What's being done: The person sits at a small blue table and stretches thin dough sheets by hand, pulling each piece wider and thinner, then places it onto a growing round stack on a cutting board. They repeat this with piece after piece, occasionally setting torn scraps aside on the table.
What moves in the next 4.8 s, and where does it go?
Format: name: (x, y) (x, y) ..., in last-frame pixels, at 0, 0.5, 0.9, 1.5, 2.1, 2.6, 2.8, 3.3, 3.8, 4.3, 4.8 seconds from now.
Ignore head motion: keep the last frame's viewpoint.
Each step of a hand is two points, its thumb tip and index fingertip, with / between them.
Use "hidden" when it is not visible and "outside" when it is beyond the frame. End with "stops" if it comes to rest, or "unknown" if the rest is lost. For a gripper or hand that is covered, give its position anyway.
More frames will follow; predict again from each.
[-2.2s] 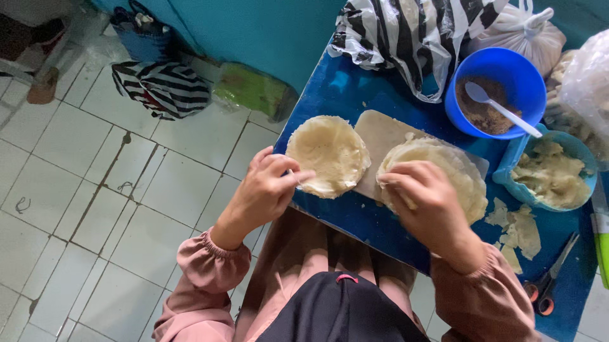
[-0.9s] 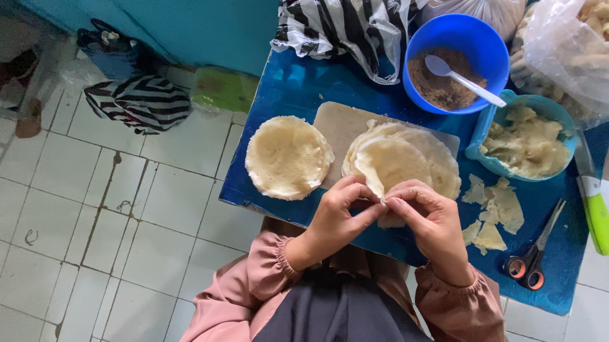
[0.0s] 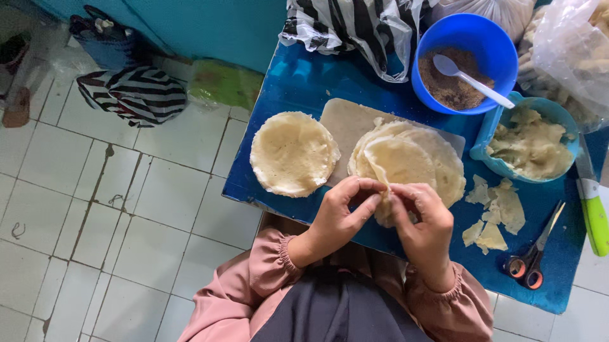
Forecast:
thin round dough sheet: (395, 169) (400, 176) (406, 185) (422, 191) (445, 185) (556, 192) (446, 156) (282, 142) (281, 145) (281, 151) (283, 151)
thin round dough sheet: hidden hidden hidden (395, 197) (384, 177) (406, 162) (383, 152) stops
left hand: (376, 200)/(380, 189) (386, 197)/(385, 175) (382, 186)/(387, 175) (391, 198)/(382, 176) (371, 159)/(376, 159) (391, 170)/(379, 133) (364, 159)/(384, 166) (280, 128)/(287, 129) (259, 141)/(259, 137) (259, 140)/(257, 141) (283, 162)/(284, 145)
right hand: (392, 199)/(393, 186) (409, 196)/(407, 190) (431, 194)/(424, 184) (440, 189)/(429, 188) (496, 191)/(485, 178) (606, 203)/(599, 186) (487, 156)/(470, 143) (313, 175)/(294, 162) (309, 191)/(301, 178) (289, 107)/(292, 106) (291, 115)/(289, 105)

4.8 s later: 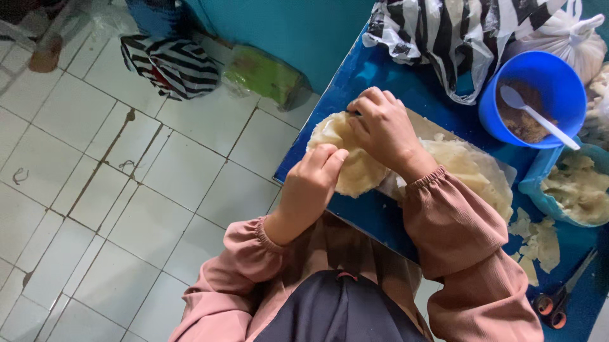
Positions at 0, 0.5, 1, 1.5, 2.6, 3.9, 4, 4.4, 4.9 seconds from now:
thin round dough sheet: (350, 155) (353, 154) (352, 152) (362, 149) (362, 149) hidden hidden hidden hidden
thin round dough sheet: (462, 171) (462, 171) (462, 171) (454, 174) (443, 192) (353, 152) stops
thin round dough sheet: hidden hidden hidden hidden hidden (453, 175) (453, 175) (460, 184) (459, 198)
left hand: (337, 165)/(344, 149) (345, 178)/(341, 142) (349, 185)/(334, 137) (351, 191)/(338, 145) (419, 184)/(430, 170) (326, 188)/(329, 174) (342, 197)/(341, 180) (418, 216)/(425, 208) (416, 214)/(424, 204)
right hand: (351, 121)/(352, 111) (352, 113)/(352, 111) (356, 111)/(361, 105) (417, 229)/(426, 215) (465, 177)/(457, 171) (423, 186)/(426, 174) (432, 210)/(444, 194) (434, 215)/(445, 208) (481, 208)/(477, 205)

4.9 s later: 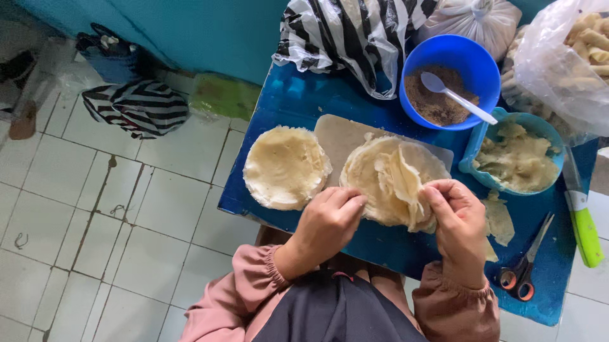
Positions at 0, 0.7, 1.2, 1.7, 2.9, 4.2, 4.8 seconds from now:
thin round dough sheet: (407, 183) (436, 189) (412, 205) (426, 203) (287, 185) (287, 157) (286, 166)
left hand: (361, 210)/(365, 199) (402, 216)/(406, 174) (397, 192)/(411, 186) (364, 187)/(369, 180) (270, 182)/(269, 174) (268, 133)/(262, 128) (280, 159)/(277, 152)
right hand: (428, 189)/(425, 187) (456, 198)/(452, 195) (426, 245)/(430, 231) (483, 211)/(480, 189) (330, 193)/(316, 172) (312, 132)/(316, 129) (397, 205)/(407, 194)

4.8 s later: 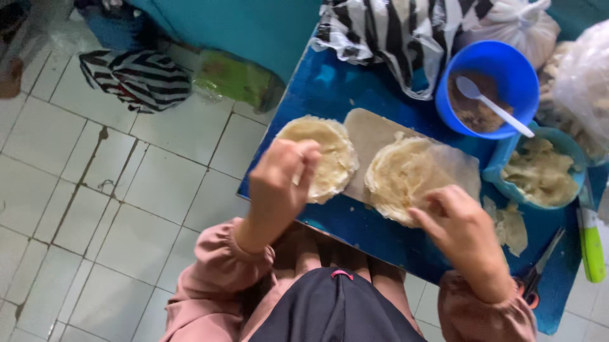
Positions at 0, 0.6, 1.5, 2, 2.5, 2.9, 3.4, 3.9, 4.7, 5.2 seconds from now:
thin round dough sheet: hidden (425, 194) (413, 233) (383, 230) (395, 207) (378, 191) (407, 174) (391, 191) (400, 192) (402, 228)
thin round dough sheet: hidden hidden hidden (412, 232) (512, 243) (439, 179) (447, 177) stops
left hand: (314, 154)/(312, 147) (419, 215)/(420, 205) (372, 198)/(380, 198) (387, 211)/(383, 205) (348, 181)/(354, 175) (366, 170)/(371, 162) (400, 209)/(395, 183) (381, 189)/(381, 183) (377, 194)/(374, 186) (381, 211)/(394, 199)
right hand: (417, 211)/(428, 201) (429, 210)/(424, 207) (470, 215)/(457, 211) (407, 220)/(410, 206) (543, 245)/(556, 234) (419, 199)/(427, 187) (409, 208)/(412, 205) (408, 195)/(409, 177) (445, 192)/(432, 190) (430, 225)/(432, 210)

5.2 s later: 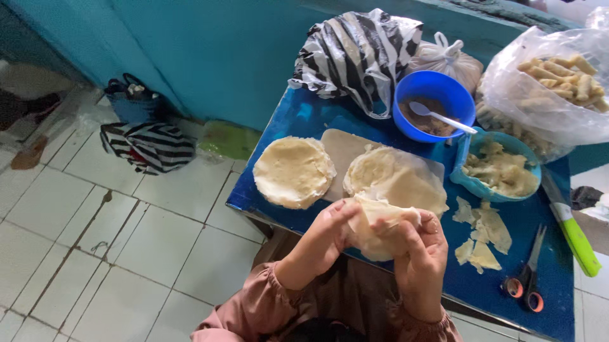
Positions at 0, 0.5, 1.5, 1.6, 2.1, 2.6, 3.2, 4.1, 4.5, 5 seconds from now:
thin round dough sheet: (381, 228) (373, 239) (329, 157) (328, 143) (298, 177) (293, 169) (293, 169) (293, 169) hidden hidden
thin round dough sheet: (407, 185) (407, 185) (407, 185) (407, 185) (407, 185) (407, 185) (395, 188) (302, 204) (294, 167) (292, 160)
left hand: (357, 209)/(370, 203) (348, 213)/(349, 213) (322, 162)/(328, 142) (302, 136)/(310, 117) (265, 188)/(275, 179) (277, 208)/(276, 193) (364, 210)/(367, 201) (293, 194)/(297, 192) (278, 149)/(275, 147) (266, 149)/(263, 137)
right hand: (406, 223)/(407, 210) (411, 227)/(404, 218) (326, 161)/(321, 146) (331, 142)/(329, 131) (320, 184)/(315, 180) (373, 188)/(375, 177) (404, 217)/(411, 201) (342, 198)/(335, 196) (320, 158)/(323, 158) (369, 168)/(375, 164)

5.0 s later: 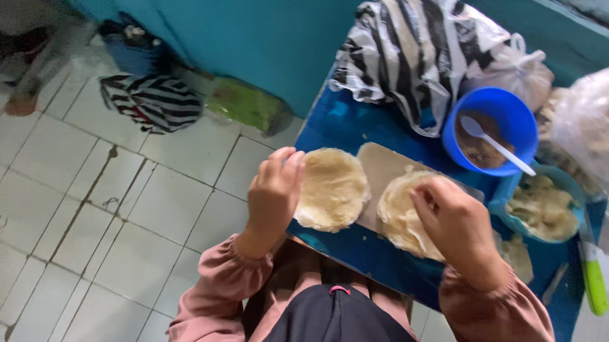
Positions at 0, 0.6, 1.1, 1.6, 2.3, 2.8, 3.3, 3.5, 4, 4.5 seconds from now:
thin round dough sheet: (419, 211) (438, 217) (432, 221) (431, 224) (435, 231) (428, 238) (385, 221) (380, 211) (368, 193) (362, 216)
thin round dough sheet: hidden hidden hidden hidden hidden (490, 255) (449, 230) (449, 230) (449, 230) hidden
left hand: (301, 165)/(299, 153) (419, 234)/(419, 232) (401, 239)/(403, 231) (402, 241)/(408, 234) (414, 252)/(413, 229) (381, 208)/(397, 205) (363, 201)/(368, 188) (385, 195)/(386, 184) (373, 188)/(366, 173) (341, 212)/(355, 197)
right hand: (409, 197)/(416, 192) (429, 244)/(424, 238) (419, 254)/(416, 250) (428, 248)/(424, 240) (422, 249)/(418, 238) (501, 256)/(497, 250) (484, 227)/(479, 221) (390, 248)/(406, 214) (407, 234)/(433, 199) (388, 215)/(387, 202)

